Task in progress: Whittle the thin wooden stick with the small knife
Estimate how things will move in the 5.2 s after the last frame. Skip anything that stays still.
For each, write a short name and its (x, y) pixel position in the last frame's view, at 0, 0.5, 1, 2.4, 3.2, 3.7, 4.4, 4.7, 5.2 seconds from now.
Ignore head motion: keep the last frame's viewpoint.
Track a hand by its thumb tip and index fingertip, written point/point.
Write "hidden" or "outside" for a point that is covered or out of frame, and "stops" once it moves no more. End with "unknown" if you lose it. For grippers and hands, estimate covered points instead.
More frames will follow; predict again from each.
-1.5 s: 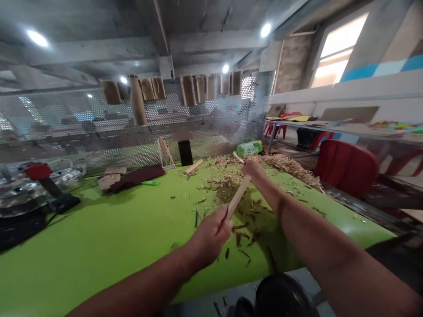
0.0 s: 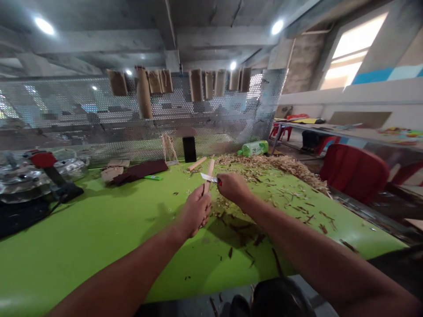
thin wooden stick: (208, 182) (214, 185) (207, 182) (204, 182) (213, 186) (200, 182) (210, 198) (213, 188) (211, 187)
small orange utility knife: (217, 180) (231, 170) (211, 186) (215, 185) (247, 165) (233, 177) (233, 173) (238, 171) (242, 169)
left hand: (212, 195)/(213, 194) (219, 200)/(219, 192) (213, 195)/(213, 195) (209, 193)/(209, 197) (215, 198)/(220, 196) (199, 184)/(206, 184) (214, 197)/(221, 199) (211, 197)/(215, 199) (206, 196)/(216, 197)
right hand: (218, 182)/(218, 184) (232, 173)/(231, 175) (216, 186)/(216, 189) (217, 187)/(216, 190) (243, 169)/(242, 172) (220, 174)/(222, 177) (222, 170)/(224, 174) (228, 162)/(229, 171) (230, 163)/(231, 162)

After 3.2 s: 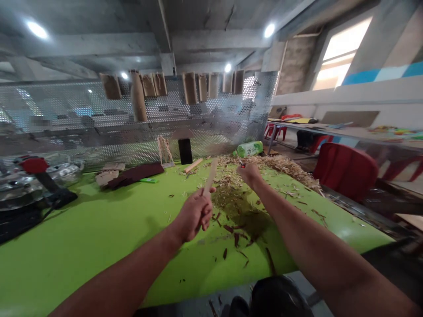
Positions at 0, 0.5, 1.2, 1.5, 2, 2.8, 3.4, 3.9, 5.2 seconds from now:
thin wooden stick: (208, 187) (196, 184) (205, 199) (208, 189) (206, 188) (198, 194) (199, 189) (200, 189) (203, 188)
small orange utility knife: (242, 165) (228, 177) (228, 173) (232, 171) (236, 170) (220, 179) (210, 188) (210, 188) (213, 183)
left hand: (210, 199)/(216, 197) (194, 185)/(202, 185) (210, 198)/(216, 200) (207, 198)/(211, 200) (201, 197)/(212, 198) (199, 195)/(201, 192) (202, 193)/(202, 190) (202, 193)/(202, 188) (205, 194)/(207, 184)
right hand: (238, 169)/(237, 172) (216, 175)/(217, 177) (217, 170)/(219, 174) (222, 163)/(224, 171) (224, 164)/(225, 163) (208, 180)/(210, 182) (213, 190)/(213, 193) (213, 187)/(213, 190) (213, 185)/(213, 187)

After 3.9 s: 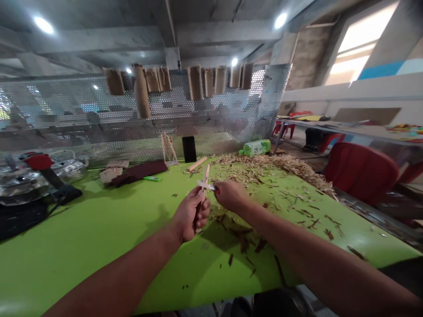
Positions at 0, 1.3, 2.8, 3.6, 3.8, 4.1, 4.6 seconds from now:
thin wooden stick: (204, 189) (207, 189) (207, 180) (185, 183) (196, 185) (198, 185) (200, 184)
small orange utility knife: (214, 188) (217, 183) (242, 168) (222, 180) (216, 187) (208, 195) (213, 192)
left hand: (206, 194)/(206, 189) (209, 195)/(211, 185) (196, 188)/(191, 185) (194, 187)/(195, 188) (205, 194)/(203, 191) (207, 196)/(205, 196) (209, 198)/(207, 202)
right hand: (217, 188)/(217, 191) (217, 185)/(217, 187) (229, 167)/(232, 169) (210, 182)/(215, 189) (215, 191)/(214, 192) (213, 199)/(212, 202) (215, 195)/(215, 199)

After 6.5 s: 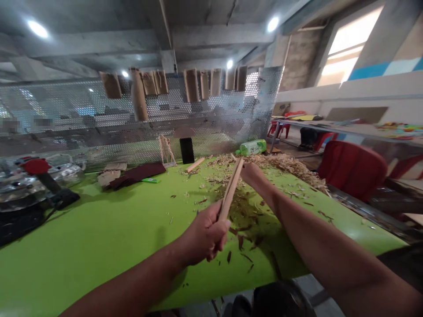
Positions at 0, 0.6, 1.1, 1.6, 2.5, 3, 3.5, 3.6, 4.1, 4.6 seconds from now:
thin wooden stick: (229, 195) (210, 194) (202, 188) (205, 188) (236, 207) (207, 189) (212, 188) (203, 193) (206, 206) (198, 197)
small orange utility knife: (241, 165) (229, 178) (209, 192) (237, 166) (226, 174) (219, 179) (247, 163) (235, 167) (225, 176) (210, 191)
left hand: (226, 219)/(225, 201) (215, 204)/(217, 199) (209, 201)/(203, 203) (214, 204)/(213, 192) (226, 217)/(226, 203) (211, 199)/(213, 190) (216, 204)/(219, 196) (208, 197)/(212, 191) (216, 204)/(216, 201) (206, 195)/(203, 197)
right hand: (236, 170)/(236, 174) (218, 169)/(217, 177) (212, 196)/(212, 198) (234, 171)/(233, 175) unknown

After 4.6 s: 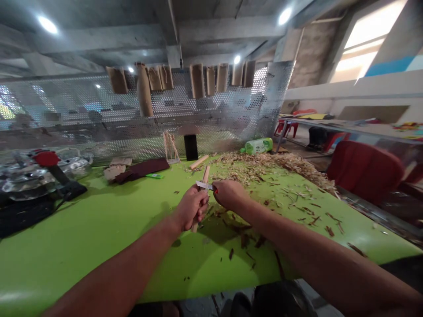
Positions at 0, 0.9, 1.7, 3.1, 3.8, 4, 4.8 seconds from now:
thin wooden stick: (202, 194) (201, 193) (230, 212) (205, 195) (202, 195) stops
small orange utility knife: (213, 188) (225, 175) (240, 167) (221, 181) (218, 183) (216, 182) (226, 175)
left hand: (210, 192)/(207, 194) (208, 192)/(209, 186) (231, 212)/(231, 203) (212, 195)/(213, 183) (210, 193)/(212, 189) (211, 194)/(213, 190) (209, 190)/(211, 188)
right hand: (217, 189)/(216, 192) (225, 177)/(224, 179) (240, 174)/(238, 176) (221, 182)/(221, 183) (219, 185)/(218, 186) (219, 184)/(219, 187) (223, 177)/(223, 180)

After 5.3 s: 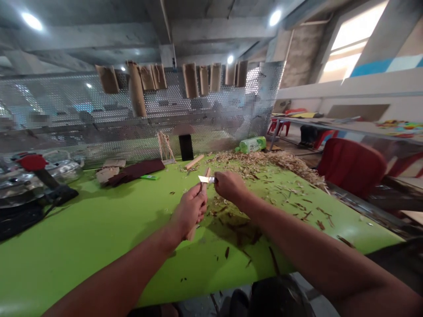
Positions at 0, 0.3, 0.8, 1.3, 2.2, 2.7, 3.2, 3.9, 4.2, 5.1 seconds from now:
thin wooden stick: (200, 198) (220, 210) (196, 199) (197, 201) (202, 200) (197, 198) (197, 202) (202, 203) (201, 204) (198, 183)
small orange utility knife: (215, 180) (247, 160) (212, 182) (216, 177) (245, 159) (220, 176) (211, 182) (243, 162) (221, 176) (208, 187)
left hand: (208, 192)/(210, 192) (224, 207)/(227, 206) (204, 190)/(205, 191) (207, 191)/(208, 193) (213, 195)/(217, 197) (204, 188)/(206, 185) (205, 189)/(205, 194) (211, 195)/(213, 182) (210, 195)/(200, 178) (205, 190)/(200, 194)
right hand: (215, 180)/(216, 182) (242, 167)/(241, 168) (213, 183)/(213, 185) (216, 178)/(217, 180) (246, 161)/(244, 162) (215, 178)/(210, 179) (211, 185)/(212, 187) (236, 162)/(235, 167) (210, 171)/(211, 180) (211, 188)/(210, 191)

